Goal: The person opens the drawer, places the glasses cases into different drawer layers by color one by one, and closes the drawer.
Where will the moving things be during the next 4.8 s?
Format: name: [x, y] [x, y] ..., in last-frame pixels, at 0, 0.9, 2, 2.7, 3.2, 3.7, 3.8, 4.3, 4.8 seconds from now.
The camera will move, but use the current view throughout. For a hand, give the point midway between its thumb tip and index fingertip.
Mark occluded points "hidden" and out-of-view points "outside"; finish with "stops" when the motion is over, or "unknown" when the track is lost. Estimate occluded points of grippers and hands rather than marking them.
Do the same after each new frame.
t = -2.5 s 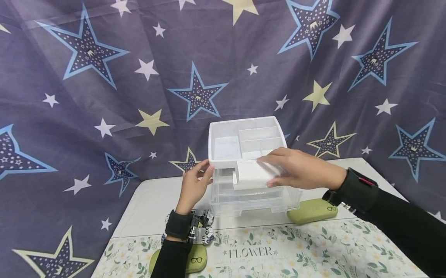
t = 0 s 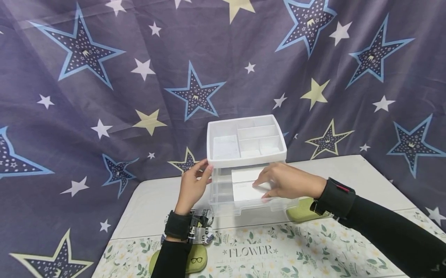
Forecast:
right hand: [249, 193] [249, 187] [241, 201] [242, 202] [245, 200] stops

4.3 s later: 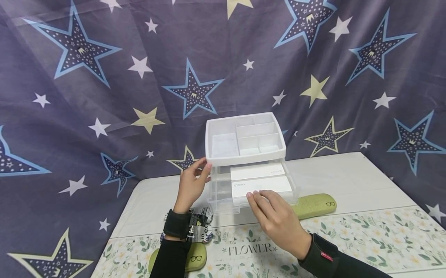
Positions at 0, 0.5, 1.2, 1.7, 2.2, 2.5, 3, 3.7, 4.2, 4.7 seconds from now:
white glasses case: [261, 186] [261, 185] [259, 183] [259, 180] [258, 177] [259, 175] [257, 173] [257, 171] stops
clear plastic drawer: [252, 190] [253, 188] [252, 186] [251, 183] [251, 181] [251, 179] [250, 177] [249, 175] [249, 174] [249, 171]
right hand: [244, 198] [243, 196] [241, 192] [240, 189] [241, 184] [242, 182] [240, 179] [240, 176] [240, 176] [239, 172]

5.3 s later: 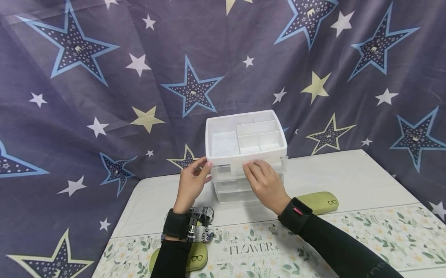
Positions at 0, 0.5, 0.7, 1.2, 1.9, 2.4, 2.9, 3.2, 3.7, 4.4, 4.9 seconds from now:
right hand: [238, 167] [238, 165] [238, 165] [239, 166] [238, 177] [239, 177] [239, 176] [239, 175] [239, 177] stops

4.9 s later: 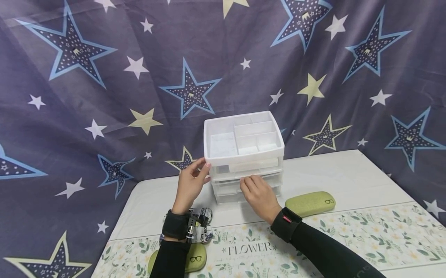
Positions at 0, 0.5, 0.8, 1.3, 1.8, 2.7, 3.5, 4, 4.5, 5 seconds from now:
clear plastic drawer: [247, 185] [247, 186] [247, 187] [247, 189] [248, 191] [249, 195] [250, 199] [251, 201] stops
right hand: [236, 180] [236, 180] [236, 182] [236, 185] [237, 186] [238, 191] [239, 197] [240, 200] [240, 203] [240, 205]

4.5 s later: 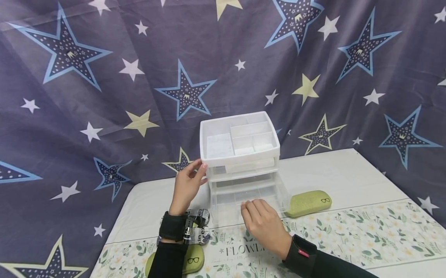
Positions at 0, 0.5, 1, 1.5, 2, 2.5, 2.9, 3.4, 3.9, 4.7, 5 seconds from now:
right hand: [236, 203] [236, 205] [237, 208] [238, 212] [237, 214] [247, 205] [270, 191] [289, 181] [294, 177] [288, 200] [291, 203]

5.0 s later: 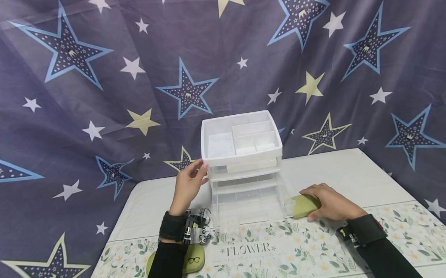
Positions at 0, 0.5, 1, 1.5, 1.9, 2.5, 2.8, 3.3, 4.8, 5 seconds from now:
green glasses case: [310, 204] [311, 203] [313, 202] [317, 189] [320, 178] [314, 167] [305, 167] [292, 170] [254, 184] [254, 184]
right hand: [293, 204] [295, 203] [299, 200] [303, 189] [305, 180] [300, 169] [291, 168] [279, 172] [246, 187] [246, 187]

